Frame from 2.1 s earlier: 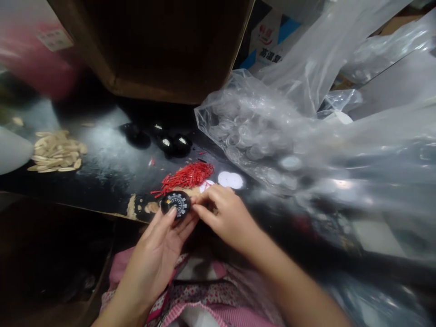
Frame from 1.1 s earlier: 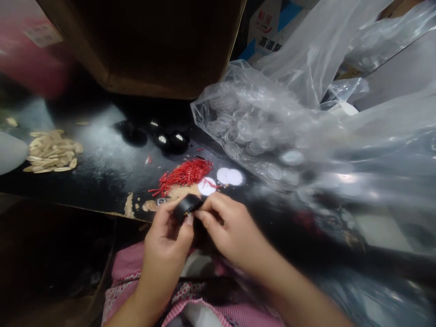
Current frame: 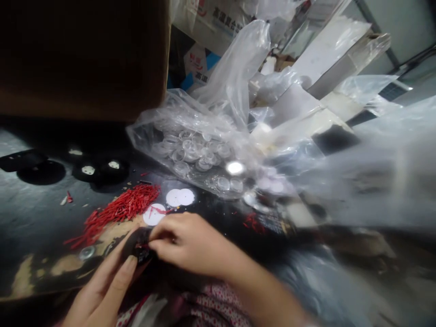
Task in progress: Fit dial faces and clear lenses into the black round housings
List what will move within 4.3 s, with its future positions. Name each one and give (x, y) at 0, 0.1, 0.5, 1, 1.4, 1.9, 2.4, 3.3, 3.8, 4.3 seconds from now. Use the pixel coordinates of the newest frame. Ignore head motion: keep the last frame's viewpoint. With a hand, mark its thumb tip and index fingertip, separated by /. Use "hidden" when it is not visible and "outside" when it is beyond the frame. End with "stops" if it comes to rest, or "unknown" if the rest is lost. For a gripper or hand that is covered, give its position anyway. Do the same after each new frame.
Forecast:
black round housing with dial: (138, 247) (139, 246) (142, 244) (141, 260) (100, 282) hidden hidden hidden hidden hidden
black round housing: (42, 172) (42, 172) (42, 172) (42, 172) (42, 172) (32, 177) (107, 283) (131, 244) (138, 242) (147, 251)
black dial face with white back: (185, 197) (185, 197) (185, 197) (185, 197) (185, 197) (185, 197) (185, 197) (167, 221) (138, 249) (145, 257)
clear round lens: hidden hidden (205, 192) (142, 258) (101, 280) hidden hidden hidden hidden hidden
right hand: (159, 232)/(158, 234) (194, 199)/(193, 196) (207, 196)/(201, 189) (140, 230)/(144, 247) (93, 245)/(107, 268) (93, 291)/(95, 309) (107, 253)/(115, 261) (169, 218)/(160, 209) (143, 235)/(142, 238) (149, 240)/(151, 244)

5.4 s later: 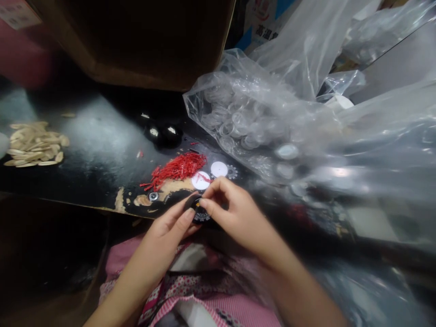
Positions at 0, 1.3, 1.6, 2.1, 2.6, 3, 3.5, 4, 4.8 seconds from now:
black round housing: (198, 208) (205, 214) (202, 215) (203, 216) (187, 203) (175, 202) (170, 202) (167, 191) (181, 199)
black dial face with white back: (200, 212) (210, 218) (206, 220) (206, 219) (190, 210) (178, 203) (173, 202) (168, 192) hidden
red pointer needle: hidden hidden hidden hidden hidden (210, 178) (202, 174) (190, 190) hidden
left hand: (195, 206)/(198, 194) (196, 209)/(201, 198) (194, 215)/(199, 200) (205, 219)/(205, 203) (192, 208)/(189, 189) (182, 207)/(177, 191) (173, 200)/(175, 190) (170, 188)/(174, 176) (187, 205)/(184, 198)
right hand: (202, 201)/(205, 202) (208, 206)/(214, 206) (206, 208)/(210, 209) (210, 211)/(208, 205) (197, 207)/(193, 209) (199, 213)/(198, 218) (209, 177)/(208, 182) (195, 192)/(198, 197) (194, 205)/(199, 218)

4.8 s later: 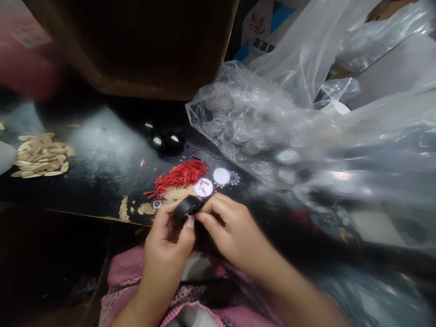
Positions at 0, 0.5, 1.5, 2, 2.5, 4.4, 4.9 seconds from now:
black round housing: (187, 208) (186, 213) (191, 209) (194, 202) (191, 217) hidden hidden
black round housing: (149, 128) (149, 128) (149, 128) (149, 128) (149, 128) (129, 130) (159, 210)
black dial face with white back: hidden hidden (193, 209) (192, 214) (191, 218) hidden hidden
left hand: (192, 213)/(189, 206) (191, 221)/(186, 210) (195, 215)/(194, 198) unknown
right hand: (199, 213)/(205, 226) (198, 219)/(200, 231) (204, 216)/(206, 225) (195, 206)/(196, 205) (289, 171)/(286, 167) unknown

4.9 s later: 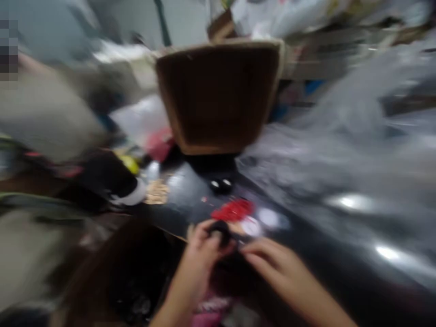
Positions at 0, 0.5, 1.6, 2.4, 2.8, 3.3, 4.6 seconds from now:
black round housing: (218, 233) (209, 222) (243, 235) (253, 246) (255, 250) (252, 258) (230, 234)
black dial face with white back: (268, 218) (267, 214) (253, 241) (255, 250) (257, 253) (254, 262) (230, 235)
left hand: (217, 233)/(219, 225) (215, 223)/(212, 210) (236, 230)/(238, 222) (249, 242)/(250, 232) (252, 243)/(254, 236) (258, 262)/(254, 249) (231, 233)/(232, 222)
right hand: (248, 255)/(239, 258) (275, 218)/(270, 211) (261, 233)/(251, 228) (261, 240)/(261, 239) (261, 244)/(263, 241) (268, 263)/(257, 245) (252, 240)/(256, 246)

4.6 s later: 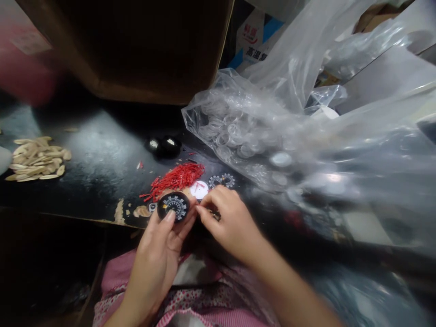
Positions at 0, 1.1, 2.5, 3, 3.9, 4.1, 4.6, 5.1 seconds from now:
black round housing: (173, 207) (189, 212) (200, 210) (201, 216) hidden hidden hidden hidden
black round housing: (153, 145) (153, 145) (153, 145) (153, 145) (153, 145) (153, 145) (177, 217) (182, 220)
black dial face with white back: (174, 207) hidden (201, 210) (201, 218) hidden hidden hidden hidden
clear round lens: hidden hidden (283, 175) (203, 217) hidden hidden hidden hidden
left hand: (172, 207)/(175, 193) (193, 219)/(190, 209) (193, 210)/(192, 195) (202, 216)/(201, 199) (95, 218)/(94, 195) (152, 153)/(143, 139) (174, 217)/(168, 185) (176, 219)/(179, 202)
right hand: (199, 208)/(203, 213) (198, 217)/(206, 231) (282, 177)/(276, 170) (205, 206)/(196, 201) (184, 213)/(182, 220) (178, 227)/(177, 236) (186, 211)/(182, 209) (231, 185)/(226, 169)

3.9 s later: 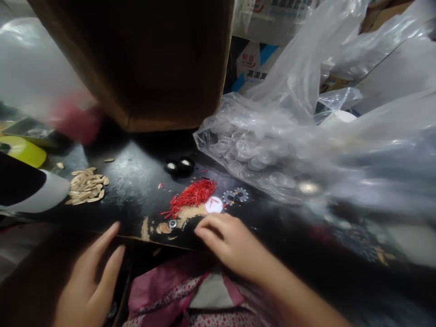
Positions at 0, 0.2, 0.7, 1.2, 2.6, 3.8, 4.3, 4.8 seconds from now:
black round housing: (172, 167) (172, 167) (195, 234) (199, 237) (200, 243) (219, 240) (215, 236) (211, 232)
black numbered dial face: (241, 194) (241, 194) (241, 194) (241, 192) (231, 239) (226, 244) (235, 242) (359, 232)
left hand: (128, 235)/(126, 215) (171, 175)/(163, 163) (192, 234)/(185, 204) (194, 236)/(196, 219) (191, 241)/(198, 225) (220, 247)/(218, 225) unknown
right hand: (200, 229)/(199, 237) (196, 244)/(196, 253) (202, 228)/(199, 226) (244, 199)/(239, 184) (230, 233)/(227, 222) (226, 235)/(231, 236) (231, 233)/(239, 233) (363, 228)/(359, 220)

